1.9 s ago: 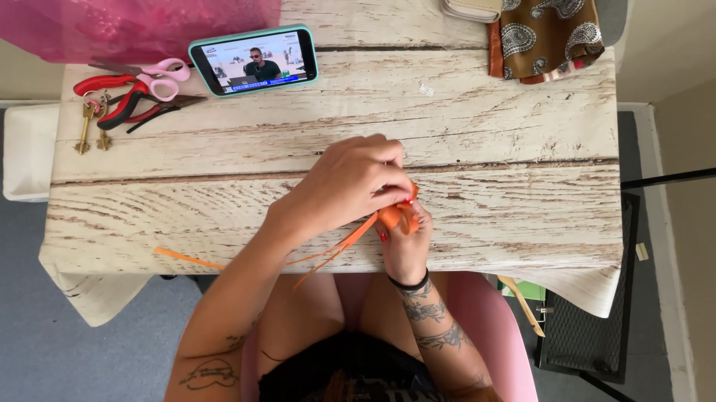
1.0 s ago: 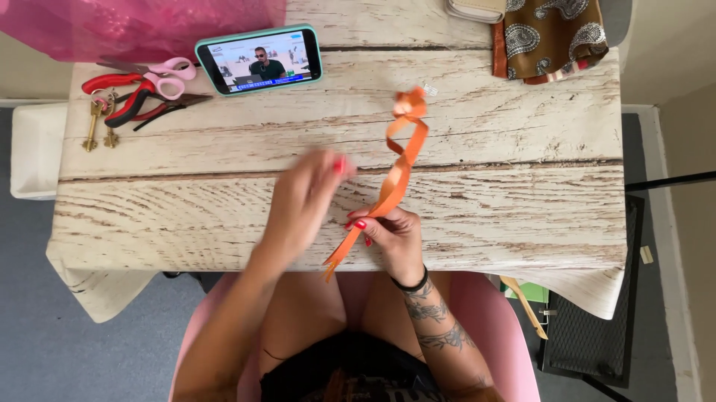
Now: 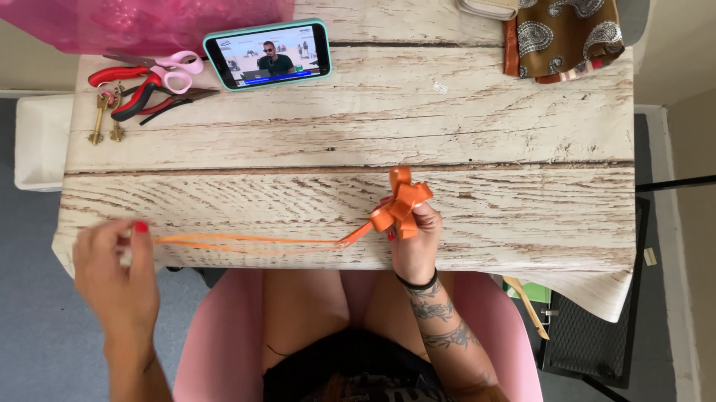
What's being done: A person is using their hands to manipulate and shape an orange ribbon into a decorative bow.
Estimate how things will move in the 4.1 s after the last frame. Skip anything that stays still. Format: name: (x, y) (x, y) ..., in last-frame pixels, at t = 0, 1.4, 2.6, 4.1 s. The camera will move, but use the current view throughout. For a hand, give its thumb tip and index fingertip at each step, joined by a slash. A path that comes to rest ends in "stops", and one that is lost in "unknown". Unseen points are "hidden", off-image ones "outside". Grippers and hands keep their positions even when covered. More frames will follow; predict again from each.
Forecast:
orange ribbon pull bow: (399, 207) (397, 178) (363, 224) (367, 180)
left hand: (142, 228)/(150, 235) (334, 202)/(343, 180) (344, 233)/(349, 228) (380, 62)/(374, 64)
right hand: (398, 206)/(392, 201) (362, 222)/(356, 218) (354, 226)/(352, 216) (342, 240)/(338, 233)

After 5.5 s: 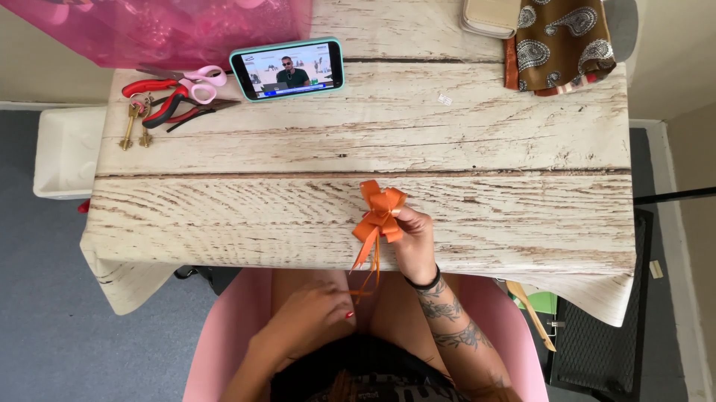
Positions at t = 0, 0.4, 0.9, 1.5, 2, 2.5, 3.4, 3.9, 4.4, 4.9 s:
orange ribbon pull bow: (378, 217) (376, 223) (371, 224) (359, 178) (383, 188) (388, 190) (371, 217) (369, 223) (360, 192) (380, 197)
left hand: (347, 310)/(348, 307) (365, 225)/(369, 201) (369, 202)/(371, 202) (369, 76)/(369, 78) (361, 259)/(351, 226) (366, 277)/(366, 301) (338, 277)/(343, 276) (374, 196)/(373, 196) (376, 112)/(375, 115) (348, 269)/(363, 261)
right hand: (378, 222)/(376, 207) (372, 220)/(365, 213) (364, 226)/(359, 221) (338, 250)/(336, 246) (359, 229)/(353, 225) (365, 231)/(358, 231) (371, 224)/(370, 212) (360, 228)/(357, 220) (338, 255)/(336, 250) (360, 234)/(353, 229)

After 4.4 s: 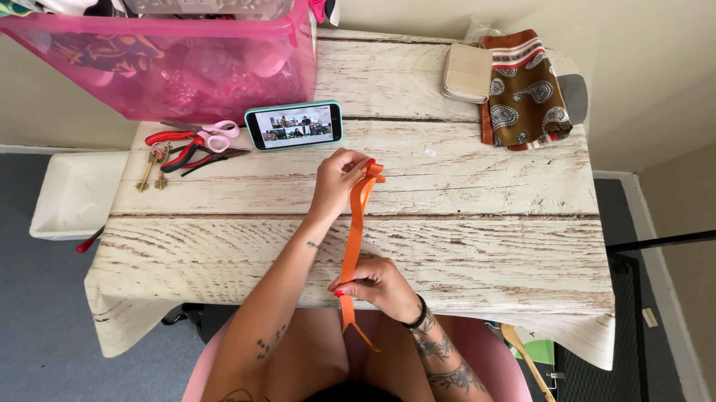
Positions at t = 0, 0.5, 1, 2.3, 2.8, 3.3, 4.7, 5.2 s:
orange ribbon pull bow: (356, 232) (374, 237) (384, 261) (367, 258) (365, 229) (387, 232) (374, 247) (371, 255)
left hand: (371, 162)/(370, 164) (343, 305)/(358, 298) (358, 351)/(340, 364) (375, 227)/(373, 228) (399, 139)/(396, 144) (351, 266)/(360, 246) (351, 247)/(357, 232) (382, 239)/(392, 232)
right hand: (335, 291)/(333, 287) (355, 271)/(349, 267) (382, 256)/(380, 253) (354, 273)/(354, 268) (338, 291)/(336, 287) (365, 267)/(359, 262) (372, 255)/(371, 242) (368, 255)/(365, 246)

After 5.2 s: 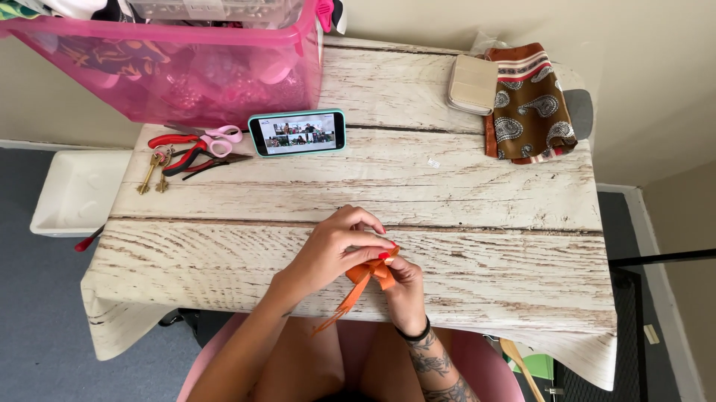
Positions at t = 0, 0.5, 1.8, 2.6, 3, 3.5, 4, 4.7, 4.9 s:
orange ribbon pull bow: (373, 269) (371, 270) (424, 239) (407, 256) (398, 257) (406, 257) (483, 236) (448, 245) (430, 255)
left hand: (384, 254)/(394, 247) (379, 249)/(373, 245) (355, 304)/(349, 332) (203, 260)/(203, 254) (395, 264)/(400, 258) (428, 235)/(425, 232) (486, 220)/(487, 217) (354, 306)/(360, 323) (321, 323)/(320, 337)
right hand: (369, 268)/(367, 259) (365, 272)/(362, 262) (397, 256)/(392, 256) (403, 258)/(402, 252) (384, 261)/(385, 248) (371, 265)/(374, 273) (354, 275)/(351, 276) (407, 254)/(407, 256) (415, 253)/(422, 241)

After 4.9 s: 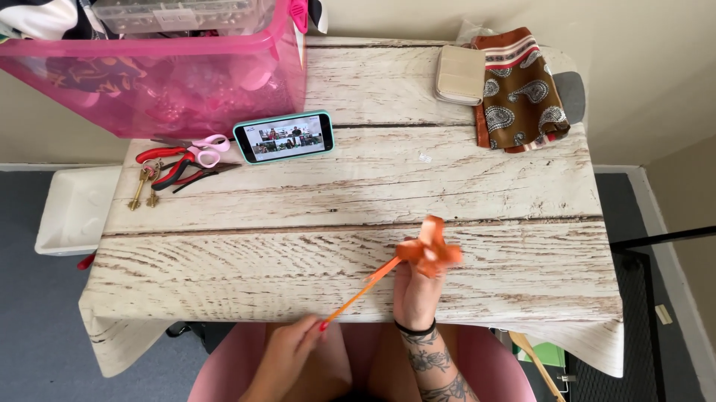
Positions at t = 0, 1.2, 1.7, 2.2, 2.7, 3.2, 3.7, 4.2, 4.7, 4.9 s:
orange ribbon pull bow: (426, 251) (389, 256) (385, 255) (384, 256) (389, 270) (451, 283) (444, 269) (414, 249) (389, 256) (392, 249)
left hand: (319, 327)/(320, 341) (387, 252)/(391, 250) (385, 255)/(383, 255) (385, 249)/(385, 245) (521, 293)/(522, 289) (419, 299)/(408, 267) (357, 289)/(361, 274) (332, 367)/(324, 376) (344, 298)/(352, 298) (382, 254)/(388, 245)
right hand: (410, 250)/(417, 238) (376, 259)/(377, 248) (375, 256)/(373, 248) (370, 256)/(372, 252) (343, 271)/(345, 262) (372, 259)/(365, 254) (386, 250)/(382, 248) (409, 250)/(410, 241) (384, 259)/(376, 254) (383, 257)/(379, 253)

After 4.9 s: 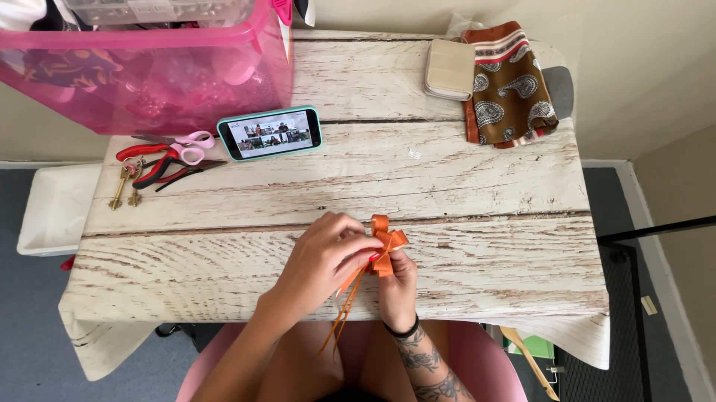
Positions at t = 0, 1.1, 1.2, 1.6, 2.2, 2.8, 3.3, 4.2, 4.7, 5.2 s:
orange ribbon pull bow: (383, 247) (390, 242) (403, 234) (420, 234) (411, 242) (392, 245) (384, 241) (406, 235) (432, 225) (404, 241)
left hand: (372, 253)/(378, 244) (378, 195)/(392, 193) (352, 208)/(374, 207) (340, 293)/(337, 322) (288, 339)/(279, 363) (373, 260)/(378, 244) (404, 207)/(400, 211) (362, 274)/(360, 253) (333, 314)/(326, 335) (211, 269)/(215, 256)
right hand: (375, 255)/(370, 251) (359, 265)/(349, 262) (370, 257)/(361, 253) (397, 245)/(386, 243) (404, 249)/(408, 240) (380, 255)/(383, 240) (343, 262)/(344, 262) (366, 256)/(361, 248) (411, 242)/(411, 240) (398, 246)/(401, 241)

